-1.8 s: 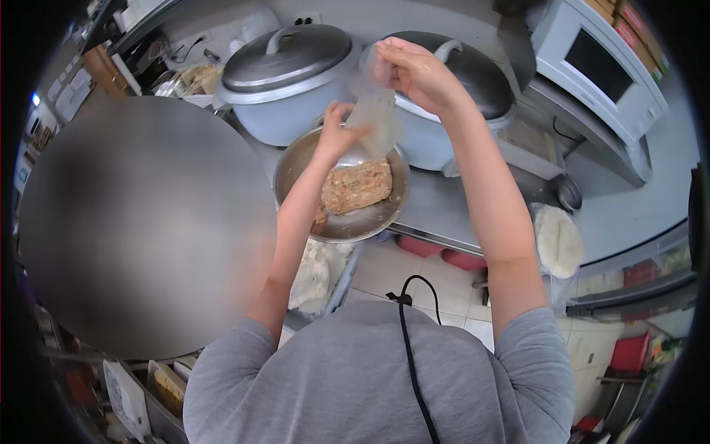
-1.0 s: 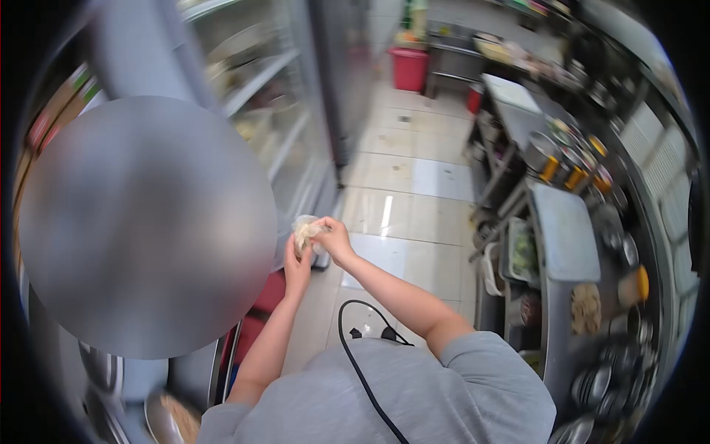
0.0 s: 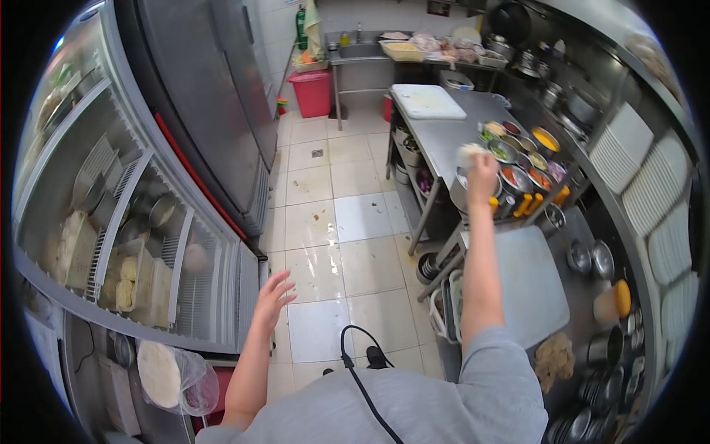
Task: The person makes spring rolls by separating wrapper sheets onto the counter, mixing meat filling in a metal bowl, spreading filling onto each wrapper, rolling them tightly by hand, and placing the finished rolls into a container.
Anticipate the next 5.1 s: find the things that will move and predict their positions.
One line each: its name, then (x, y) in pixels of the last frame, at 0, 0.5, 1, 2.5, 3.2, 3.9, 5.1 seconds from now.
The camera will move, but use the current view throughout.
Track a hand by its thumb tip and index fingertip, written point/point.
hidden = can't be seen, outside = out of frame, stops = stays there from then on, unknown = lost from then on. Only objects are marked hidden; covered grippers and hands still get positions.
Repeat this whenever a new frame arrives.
round spring roll wrapper: hidden hidden (156, 385) outside outside stops
left hand: (287, 283)/(287, 271) (229, 397)/(229, 392) outside outside outside unknown
right hand: (475, 162)/(475, 155) (284, 262)/(277, 252) (184, 402)/(179, 397) outside outside outside unknown

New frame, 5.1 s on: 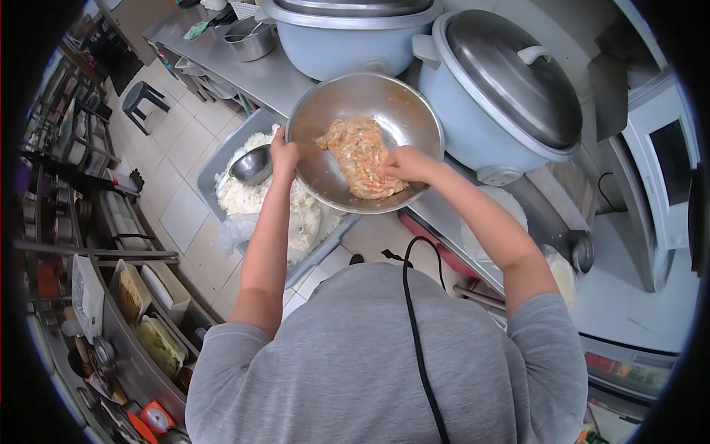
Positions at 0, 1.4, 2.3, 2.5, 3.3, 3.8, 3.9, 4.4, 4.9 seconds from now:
round spring roll wrapper: (499, 213) (499, 213) (499, 213) (499, 213) (497, 230) stops
small portion of meat filling: hidden hidden (499, 208) (495, 226) (496, 229) (496, 231) (490, 231) (494, 232) (490, 227)
left hand: (295, 144)/(292, 126) (295, 140)/(293, 122) (305, 125)/(290, 111) (472, 184)/(478, 171) (476, 256)/(478, 254) (495, 241)/(504, 217) (491, 242)/(502, 221) (491, 233)/(498, 222) (489, 232)/(499, 218)
right hand: (388, 178)/(388, 176) (387, 200)/(382, 194) (495, 207)/(501, 209) (499, 216)/(498, 210) (503, 258)/(504, 255) (494, 238)/(501, 228) (486, 238)/(494, 224) (497, 241)/(502, 230) (493, 233)/(494, 226)

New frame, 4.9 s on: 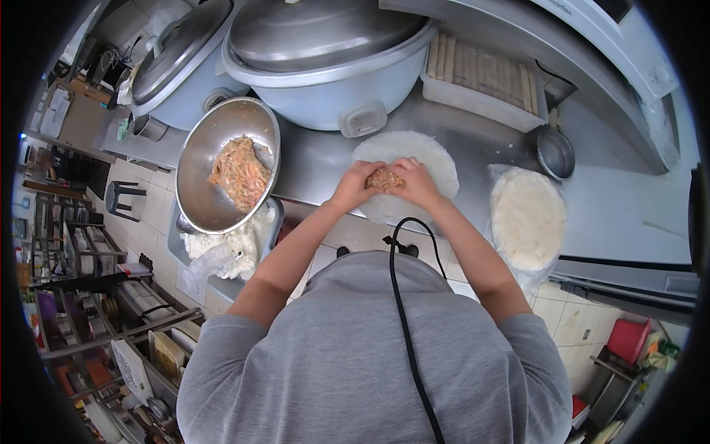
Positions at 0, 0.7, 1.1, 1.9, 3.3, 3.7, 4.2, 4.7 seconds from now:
small portion of meat filling: (384, 179) (374, 179) (371, 176) (394, 180) (386, 180) (390, 179) (397, 179) (401, 180)
left hand: (380, 185)/(383, 165) (368, 183)/(370, 172) (361, 182)/(363, 171) (396, 182)/(394, 176) (419, 182)/(420, 176) (432, 186)/(432, 179) (441, 184)/(442, 177) (439, 187)/(444, 174)
right hand: (394, 183)/(393, 175) (379, 183)/(379, 175) (374, 185)/(375, 172) (395, 187)/(398, 173) (423, 188)/(424, 180) (435, 187)/(435, 182) (444, 187)/(445, 181) (447, 190)/(448, 180)

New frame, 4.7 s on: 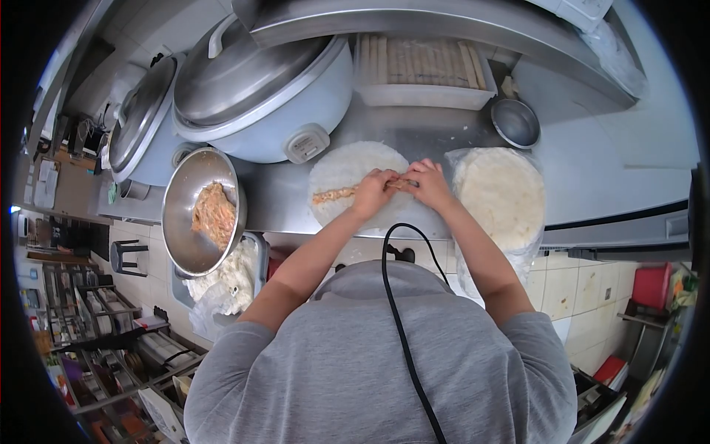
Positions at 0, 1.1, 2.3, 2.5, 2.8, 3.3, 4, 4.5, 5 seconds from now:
left hand: (395, 189)/(397, 175) (323, 199)/(323, 187) (319, 193)/(318, 189) (348, 159)/(348, 157) (353, 161)/(354, 159) (348, 165)/(352, 162) (346, 167)/(350, 162) (329, 207)/(331, 187) (312, 195)/(311, 191)
right hand: (402, 190)/(402, 179) (365, 220)/(364, 213) (371, 195)/(370, 184) (334, 205)/(333, 192) (324, 212)/(321, 197) (359, 201)/(359, 188) (397, 195)/(397, 182) (361, 204)/(361, 190) (404, 176)/(405, 173)

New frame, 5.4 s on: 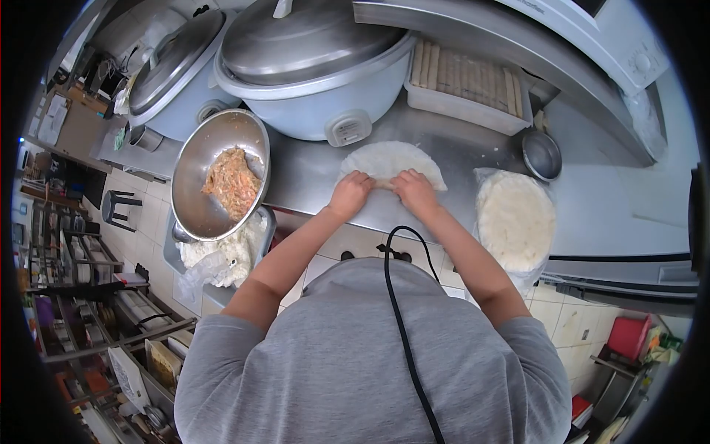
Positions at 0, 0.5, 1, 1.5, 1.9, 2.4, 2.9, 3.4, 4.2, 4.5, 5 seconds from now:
round spring roll wrapper: (387, 176) (391, 168) (392, 167) (395, 165) (403, 187) (400, 189) (388, 189) (402, 191) (406, 172) (401, 204) (436, 165)
left hand: (368, 191)/(369, 186) (376, 181)/(382, 162) (385, 201)/(388, 175) (383, 172)/(387, 160) (390, 195)/(395, 183) (373, 193)/(376, 178) (370, 192)/(373, 180) (375, 199)/(378, 184) (391, 178)/(399, 164) (385, 207)/(393, 197) (439, 183)/(439, 171)
right hand: (397, 191)/(396, 186) (403, 180)/(400, 165) (412, 187)/(408, 170) (417, 175)/(414, 167) (515, 150)/(528, 147) (468, 163)/(467, 157) (399, 209)/(380, 179) (440, 212)/(436, 186) (425, 183)/(420, 171) (423, 217)/(418, 204) (434, 173)/(434, 156)

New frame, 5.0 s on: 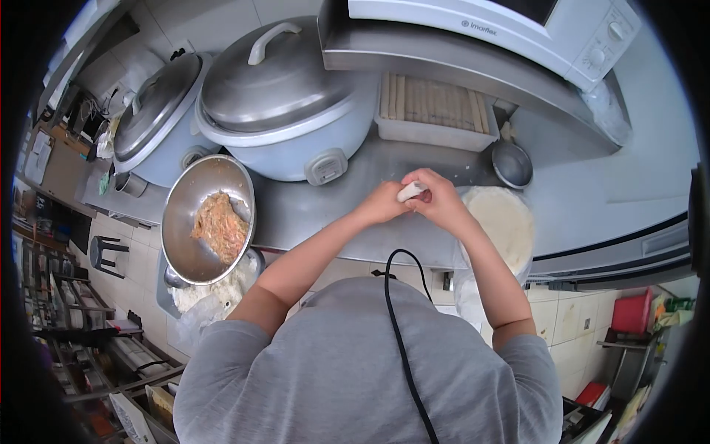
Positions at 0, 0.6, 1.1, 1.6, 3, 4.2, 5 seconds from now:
round spring roll wrapper: (410, 192) (381, 186) (374, 195) (350, 182) (349, 181) (371, 190) (389, 183)
left hand: (415, 208)/(414, 197) (401, 190)/(403, 189) (398, 198)/(394, 205) (308, 120)/(314, 151) (376, 181)/(373, 191) (394, 195)/(389, 200) (331, 216)/(328, 210)
right hand: (409, 200)/(408, 185) (371, 204)/(383, 187) (372, 226)/(375, 191) (390, 190)/(398, 142) (354, 216)/(356, 181) (373, 238)/(372, 197) (395, 195)/(396, 174)

